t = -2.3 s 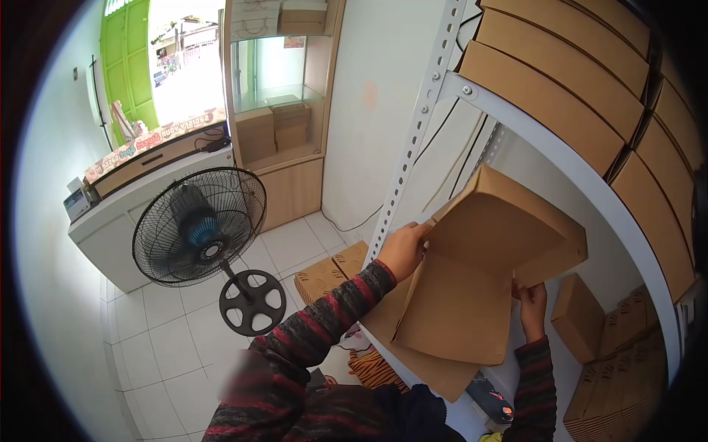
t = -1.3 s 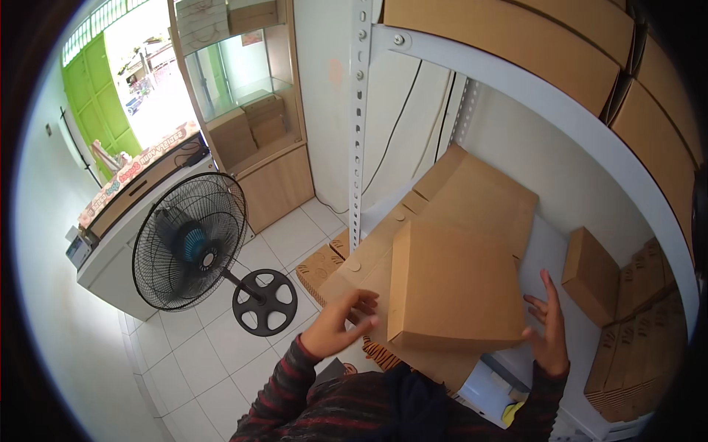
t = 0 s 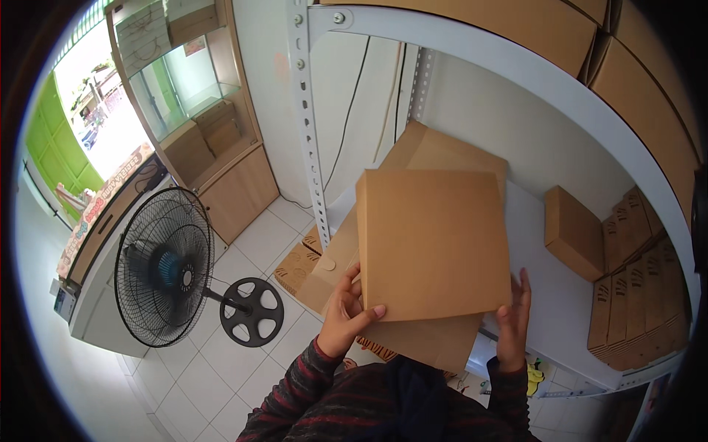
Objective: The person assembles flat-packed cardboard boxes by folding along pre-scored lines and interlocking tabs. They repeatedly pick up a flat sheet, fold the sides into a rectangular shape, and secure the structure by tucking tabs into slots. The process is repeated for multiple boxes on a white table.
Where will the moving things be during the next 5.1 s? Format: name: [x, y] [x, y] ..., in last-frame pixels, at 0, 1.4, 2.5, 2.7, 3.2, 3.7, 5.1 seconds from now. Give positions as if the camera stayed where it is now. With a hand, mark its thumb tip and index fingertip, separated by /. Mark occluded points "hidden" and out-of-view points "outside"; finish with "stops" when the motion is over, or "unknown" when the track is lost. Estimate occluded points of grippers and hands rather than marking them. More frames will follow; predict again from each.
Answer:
folded brown cardboard box: [434, 245] [580, 219] stops
brown cardboard box blank: [437, 160] [437, 160] [423, 239] [424, 242] [421, 246] [435, 231] [440, 231]
left hand: [384, 309]/[367, 262] [311, 295]/[298, 277] [323, 259]/[314, 240] [319, 258]/[315, 244] [304, 259]/[289, 239] [343, 272]/[354, 251] [417, 332]/[418, 325]
right hand: [502, 310]/[515, 270] [569, 240]/[586, 225] [479, 267]/[490, 235] [455, 283]/[465, 246] [420, 354]/[419, 321] [479, 287]/[475, 271] [456, 311]/[446, 292]

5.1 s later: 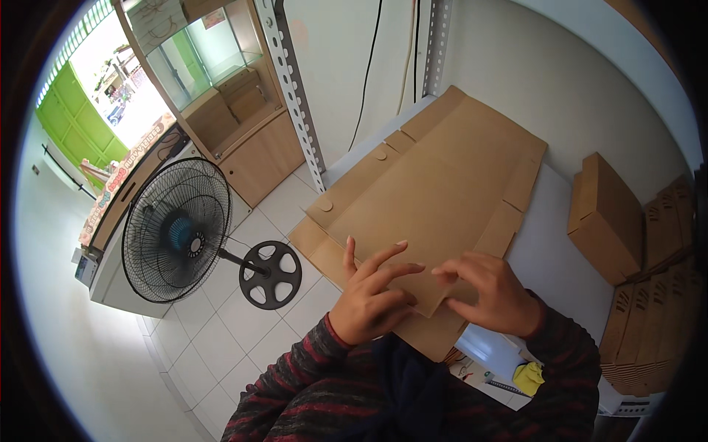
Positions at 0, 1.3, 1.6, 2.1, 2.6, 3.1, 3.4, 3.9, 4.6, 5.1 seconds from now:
brown cardboard box blank: [434, 199] [435, 211] [445, 210] [435, 208] [430, 209] [440, 211] [441, 214] [458, 217] [446, 227] [443, 229]
left hand: [409, 311]/[409, 304] [314, 255]/[324, 239] [318, 262]/[333, 249] [326, 227]/[329, 211] [293, 211]/[307, 196] [318, 250]/[339, 213] [331, 227]/[342, 215] [373, 257]/[380, 231] [363, 298]/[365, 250] [407, 305]/[400, 257]
right hand: [452, 295]/[441, 271] [438, 332]/[440, 325] [437, 331]/[442, 325] [502, 314]/[483, 261] [487, 306]/[466, 270] [507, 254]/[505, 244] [524, 244]/[532, 229] [530, 271]/[534, 255] [533, 262]/[534, 245] [475, 282]/[490, 246]

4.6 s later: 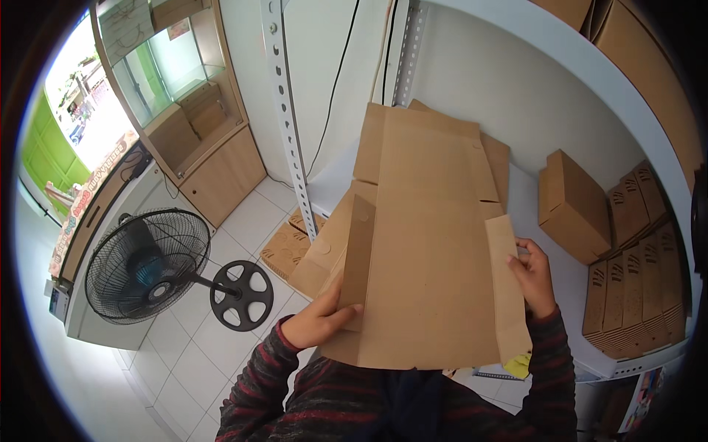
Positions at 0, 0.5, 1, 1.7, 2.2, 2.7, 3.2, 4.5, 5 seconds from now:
brown cardboard box blank: [429, 232] [426, 234] [427, 232] [427, 231] [418, 220] [423, 227] [419, 227] [415, 253] [408, 254]
left hand: [360, 309]/[354, 261] [403, 310]/[388, 264] [344, 215]/[335, 193] [403, 205]/[386, 187] [357, 163]/[346, 151] [415, 187]/[393, 178] [349, 236]/[322, 231] [432, 245]/[444, 205] [444, 275]/[438, 215]
right hand: [511, 255]/[510, 240] [460, 280]/[469, 246] [495, 212]/[502, 203] [478, 207]/[469, 205] [484, 175]/[485, 178] [447, 186]/[455, 177] [476, 174]/[482, 160] [567, 269]/[565, 270] [536, 271]/[537, 250]

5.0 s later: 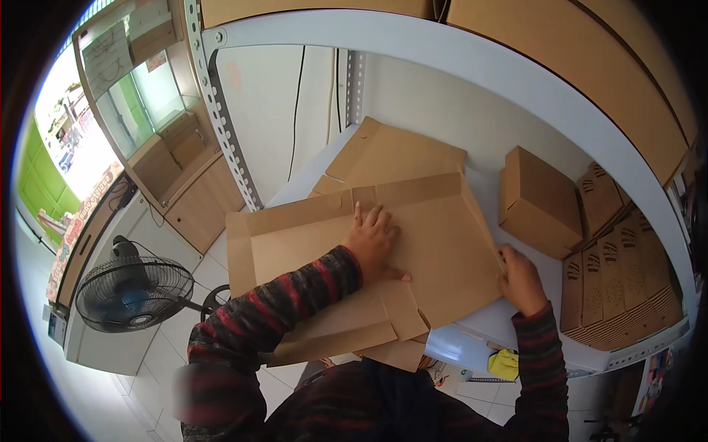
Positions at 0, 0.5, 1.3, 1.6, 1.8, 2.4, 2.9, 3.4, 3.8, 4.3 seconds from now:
brown cardboard box blank: [365, 265] [362, 267] [381, 245] [362, 248] [357, 246] [372, 238] [375, 233] [370, 238] [370, 239] [376, 229]
left hand: [402, 283]/[393, 226] [410, 261]/[400, 206] [282, 357]/[287, 334] [305, 353]/[306, 339] [309, 349]/[301, 343] [339, 330]/[337, 317] [338, 335]/[343, 316] [345, 340]/[342, 322] [342, 333]/[339, 333] [389, 314]/[382, 285]
right hand: [501, 271]/[499, 250] [495, 279]/[492, 260] [521, 167]/[524, 151] [377, 346]/[367, 323] [359, 344]/[353, 337] [369, 330]/[369, 326] [360, 328]/[362, 325] [356, 325]/[350, 306] [356, 328]/[362, 320] [461, 265]/[455, 241]

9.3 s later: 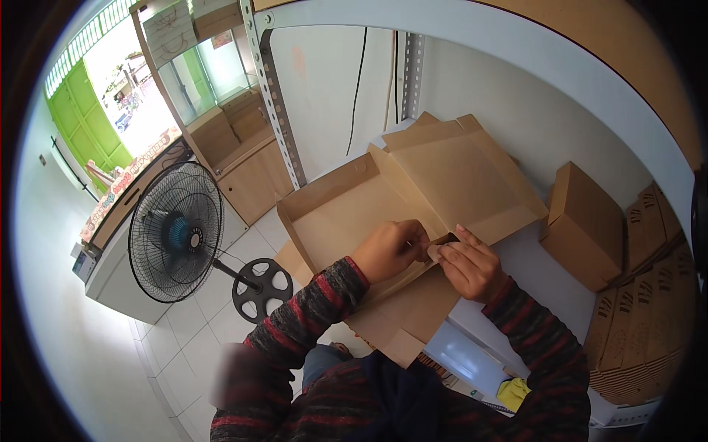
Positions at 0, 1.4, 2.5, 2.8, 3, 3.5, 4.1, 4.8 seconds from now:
brown cardboard box blank: [409, 200] [410, 201] [410, 219] [406, 213] [410, 210] [452, 221] [426, 235] [325, 216]
left hand: [420, 249]/[422, 244] [422, 259]/[421, 250] [345, 192]/[336, 176] [288, 201]/[282, 200] [284, 210]/[287, 202] [356, 335]/[379, 285] [362, 196]/[364, 194] [268, 253]/[244, 237]
right hand: [444, 259]/[447, 258] [445, 256]/[448, 256] [473, 252]/[470, 217] [507, 232]/[514, 227] [505, 215]/[509, 209] [547, 177]/[547, 161] [537, 174]/[532, 154] [460, 304]/[455, 277]

